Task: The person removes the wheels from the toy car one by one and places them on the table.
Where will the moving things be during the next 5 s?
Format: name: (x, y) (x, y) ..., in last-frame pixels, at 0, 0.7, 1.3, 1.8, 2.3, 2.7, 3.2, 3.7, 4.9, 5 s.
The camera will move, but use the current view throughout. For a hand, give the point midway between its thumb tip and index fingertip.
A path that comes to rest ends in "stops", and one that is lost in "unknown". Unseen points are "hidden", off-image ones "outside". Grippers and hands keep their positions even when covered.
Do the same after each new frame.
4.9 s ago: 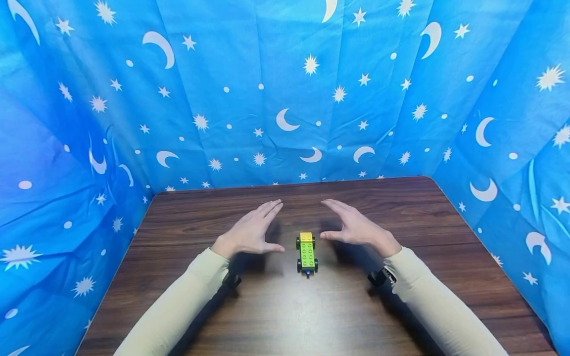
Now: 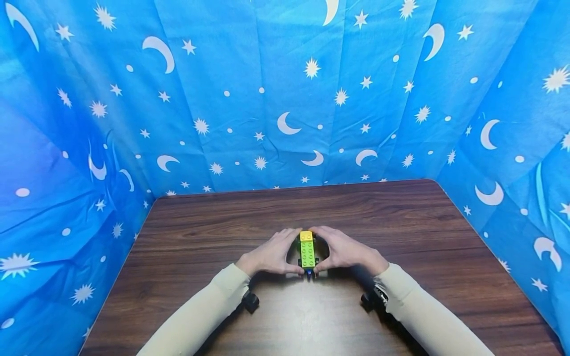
green, yellow and blue toy block car: (307, 251) (305, 247) (304, 242) (303, 241) (303, 239) (302, 238) stops
small black toy wheel: (314, 240) (314, 235) (312, 228) (311, 226) (307, 223) (307, 223) (305, 223) stops
left hand: (307, 249) (307, 244) (308, 242) (307, 241) (307, 239) (307, 238) (305, 229) stops
right hand: (314, 249) (311, 244) (310, 239) (309, 236) (309, 235) (308, 235) (307, 235) stops

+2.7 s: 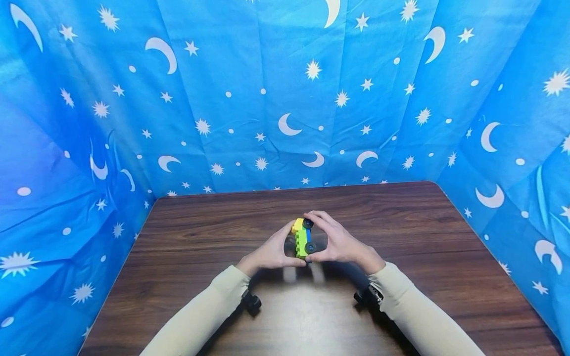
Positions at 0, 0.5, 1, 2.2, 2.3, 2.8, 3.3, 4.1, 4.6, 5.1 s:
right hand: (309, 236) (307, 236) (305, 237) (304, 238) (304, 237) (304, 238) (304, 239) (311, 217) stops

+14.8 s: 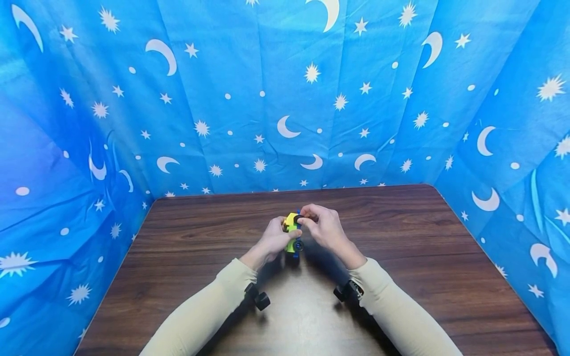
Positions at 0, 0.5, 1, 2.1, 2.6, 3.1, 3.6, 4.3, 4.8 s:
green, yellow and blue toy block car: (293, 234) (292, 234) (292, 233) (284, 233) stops
small black toy wheel: (299, 219) (302, 217) (304, 216) (339, 210) (355, 211) (362, 214) (363, 218) (364, 226) (364, 230)
left hand: (302, 227) (300, 226) (300, 227) (292, 226) stops
right hand: (304, 217) (308, 216) (311, 214) (347, 208) (363, 210) (369, 213) (371, 217) (370, 223) (371, 227)

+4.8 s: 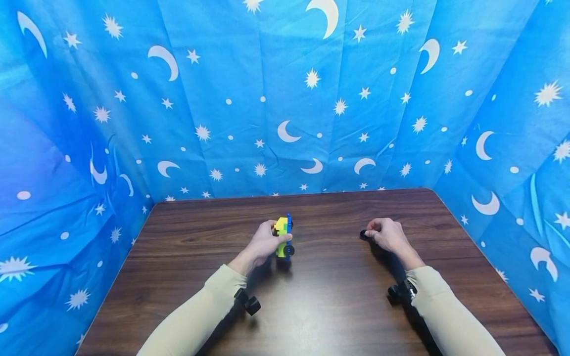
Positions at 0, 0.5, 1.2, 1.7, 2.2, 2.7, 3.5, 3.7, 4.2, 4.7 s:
right hand: (371, 231) (372, 232) (370, 231) (369, 231) (368, 231) (368, 230) (368, 232) (368, 230) (351, 220) (326, 224)

